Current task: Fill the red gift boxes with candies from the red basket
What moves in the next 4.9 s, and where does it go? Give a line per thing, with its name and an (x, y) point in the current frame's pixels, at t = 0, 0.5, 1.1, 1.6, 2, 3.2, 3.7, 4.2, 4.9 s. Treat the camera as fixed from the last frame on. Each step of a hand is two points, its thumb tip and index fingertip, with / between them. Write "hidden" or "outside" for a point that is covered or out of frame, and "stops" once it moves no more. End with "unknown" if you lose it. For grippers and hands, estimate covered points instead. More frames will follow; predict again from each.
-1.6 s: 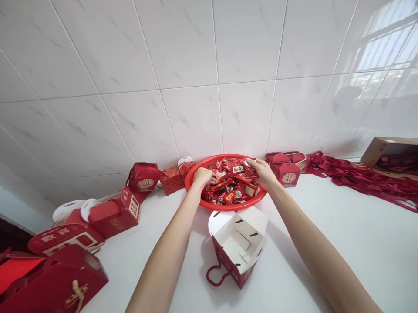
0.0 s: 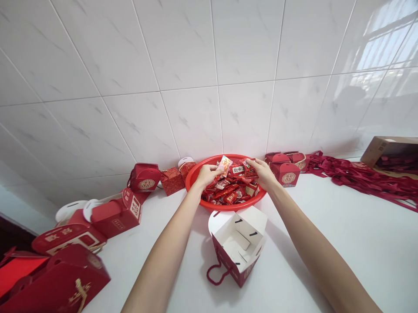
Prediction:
red gift box with cord handles: (238, 247) (238, 247) (238, 247) (238, 247) (238, 247) (240, 258) (240, 257) (243, 255) (242, 265)
handful of red wrapped candies: (249, 168) (249, 168) (249, 167) (248, 168) (249, 169) (241, 241) (242, 260) (242, 260) hidden
pink and white candy packet: (225, 165) (219, 175) hidden hidden hidden hidden hidden hidden hidden
left hand: (226, 170)/(224, 174) (221, 168)/(223, 171) (209, 195)/(217, 189) (217, 185)/(217, 172) (218, 180)/(214, 172) (216, 259)/(222, 236) (215, 258)/(221, 236) (227, 284)/(214, 253) (223, 253)/(223, 235)
right hand: (243, 158)/(244, 161) (243, 159)/(244, 162) (242, 158)/(243, 161) (242, 159)/(244, 162) (242, 159)/(243, 162) (227, 239)/(243, 223) (230, 220)/(230, 219) (259, 238)/(268, 230) (253, 270)/(256, 259)

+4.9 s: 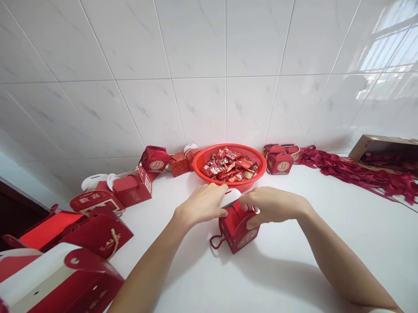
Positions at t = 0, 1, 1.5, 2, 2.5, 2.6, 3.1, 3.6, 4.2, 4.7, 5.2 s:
red gift box with cord handles: (239, 227) (242, 224) (245, 220) (244, 216) (262, 201) (275, 191) (291, 174) (284, 172) (286, 170) stops
red gift box with cord handles: (155, 159) (155, 159) (155, 159) (155, 159) (155, 159) (155, 159) (155, 159) (155, 159) (150, 158) (182, 159) (228, 216)
left hand: (227, 213)/(227, 202) (234, 223)/(234, 215) unknown
right hand: (249, 224)/(252, 217) (242, 216)/(235, 199) (243, 200)/(238, 193) (243, 190)/(249, 191) (266, 166)/(273, 173) (278, 155)/(285, 161) (290, 153)/(292, 157) (283, 155)/(286, 160) (283, 149)/(283, 150) (280, 143)/(278, 144) (238, 203)/(243, 213)

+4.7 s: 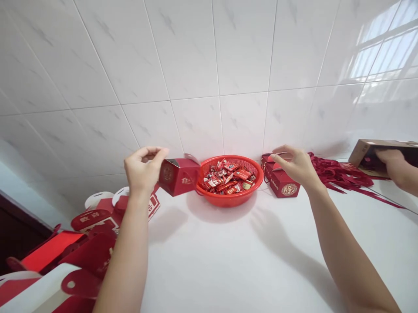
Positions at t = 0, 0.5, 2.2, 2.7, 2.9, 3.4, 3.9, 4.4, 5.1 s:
red gift box with cord handles: (178, 176) (222, 232) (233, 233) (238, 226) stops
left hand: (165, 151)/(162, 151) (214, 210)/(221, 206) (222, 238)/(219, 227) (220, 197)/(220, 198) (225, 196)/(220, 200) (219, 202)/(225, 199) (229, 186)/(231, 181) (226, 172)/(226, 170) (225, 172)/(226, 169)
right hand: (270, 156)/(270, 156) (232, 217)/(237, 228) (240, 236)/(244, 224) (240, 181)/(241, 183) (236, 180)/(237, 182) (234, 196)/(231, 189) (235, 171)/(238, 174) (235, 166)/(240, 171) (233, 166)/(236, 172)

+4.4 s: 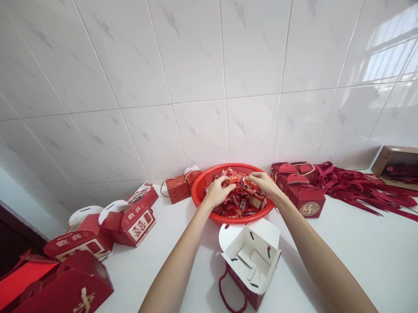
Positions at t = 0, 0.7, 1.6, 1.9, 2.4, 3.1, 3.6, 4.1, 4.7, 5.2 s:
handful of red wrapped candies: (249, 183) (248, 184) (248, 182) (248, 181) (246, 184) (251, 182) (257, 179) (255, 183) (253, 187) (252, 187)
left hand: (234, 185)/(233, 182) (233, 186)/(234, 181) (238, 187)/(239, 186) (236, 182)/(235, 185) (240, 186)/(240, 185) (233, 193)/(238, 191) (221, 205)/(223, 201) (229, 203)/(234, 205) (242, 190)/(237, 190) (242, 186)/(239, 188)
right hand: (245, 178)/(250, 184) (242, 179)/(246, 185) (244, 175)/(247, 180) (243, 174)/(248, 181) (239, 179)/(244, 185) (244, 175)/(249, 180) (252, 171)/(253, 171) (245, 178)/(248, 180) (242, 185)/(244, 184) (242, 189)/(241, 184)

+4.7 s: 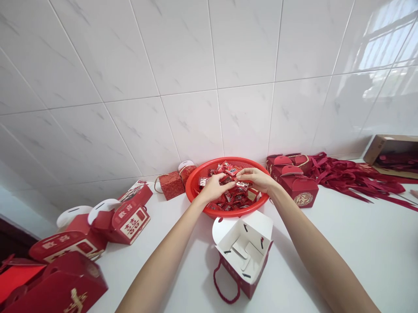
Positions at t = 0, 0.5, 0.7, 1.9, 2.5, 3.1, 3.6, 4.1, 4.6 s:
left hand: (236, 183)/(231, 184) (236, 180)/(233, 182) (238, 181)/(230, 182) (220, 210)/(220, 205) (222, 212)/(220, 206) (219, 210)/(223, 206) (223, 183)/(228, 181) (226, 180)/(231, 177) (230, 181)/(229, 182)
right hand: (235, 179)/(238, 177) (235, 183)/(234, 178) (235, 183)/(235, 178) (239, 171)/(241, 169) (241, 170)/(242, 168) (240, 170)/(241, 168) (238, 173)/(240, 170) (236, 177)/(235, 174) (238, 175)/(240, 170)

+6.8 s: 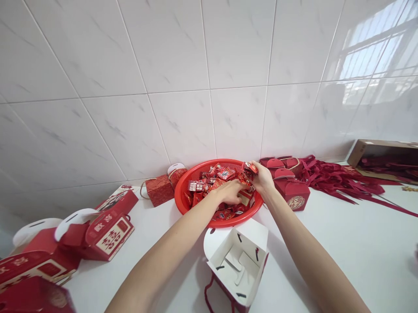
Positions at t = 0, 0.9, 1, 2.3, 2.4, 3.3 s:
left hand: (239, 199)/(251, 193) (251, 201)/(244, 196) (250, 200)/(243, 198) (239, 193)/(234, 189) (236, 191)/(236, 185) (239, 178)/(238, 172)

